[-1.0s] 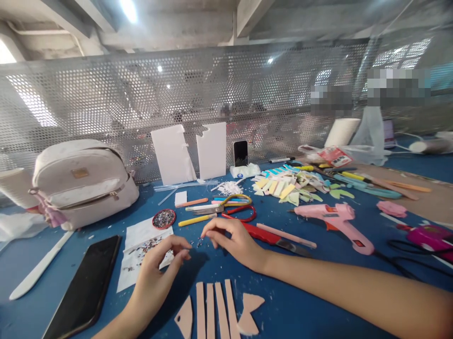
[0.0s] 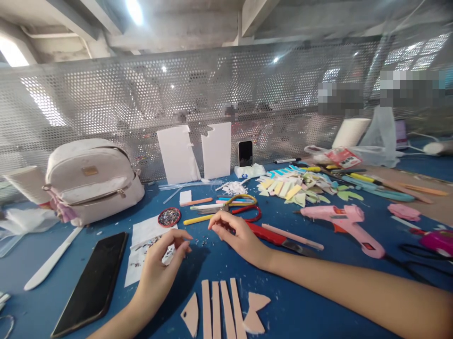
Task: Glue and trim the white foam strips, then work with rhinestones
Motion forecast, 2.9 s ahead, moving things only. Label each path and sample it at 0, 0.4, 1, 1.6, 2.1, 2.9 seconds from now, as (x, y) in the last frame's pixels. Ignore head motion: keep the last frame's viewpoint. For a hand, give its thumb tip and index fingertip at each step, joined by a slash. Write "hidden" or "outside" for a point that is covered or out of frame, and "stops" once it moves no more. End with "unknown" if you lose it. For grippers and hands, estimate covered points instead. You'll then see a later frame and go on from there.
left hand: (185, 241)/(189, 240) (190, 242)/(194, 243) (187, 241)/(190, 239) (196, 242)/(200, 240) (196, 239)/(197, 240) (193, 236)/(195, 237)
right hand: (212, 224)/(210, 230) (212, 227)/(208, 233) (206, 239)/(207, 241) (204, 244)/(205, 246) (207, 230)/(210, 236) (210, 233)/(211, 238)

